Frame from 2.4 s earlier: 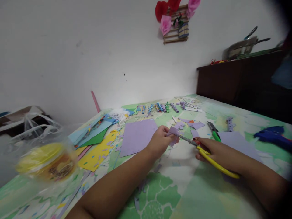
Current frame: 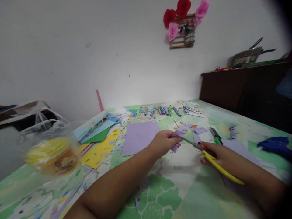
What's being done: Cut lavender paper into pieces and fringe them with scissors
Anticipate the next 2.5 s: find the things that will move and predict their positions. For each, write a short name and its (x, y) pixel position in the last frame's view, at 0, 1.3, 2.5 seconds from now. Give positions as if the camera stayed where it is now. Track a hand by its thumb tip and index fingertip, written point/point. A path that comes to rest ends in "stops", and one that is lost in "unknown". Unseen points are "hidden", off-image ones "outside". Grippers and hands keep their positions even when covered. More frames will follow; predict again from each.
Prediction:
yellow-handled scissors: (207, 156) (191, 176) (190, 172)
small lavender paper piece: (177, 138) (154, 149) (153, 150)
left hand: (181, 138)/(181, 140) (158, 150)/(157, 151) (158, 151)/(156, 153)
right hand: (200, 159)/(201, 156) (185, 179)/(183, 165) (182, 177)/(180, 170)

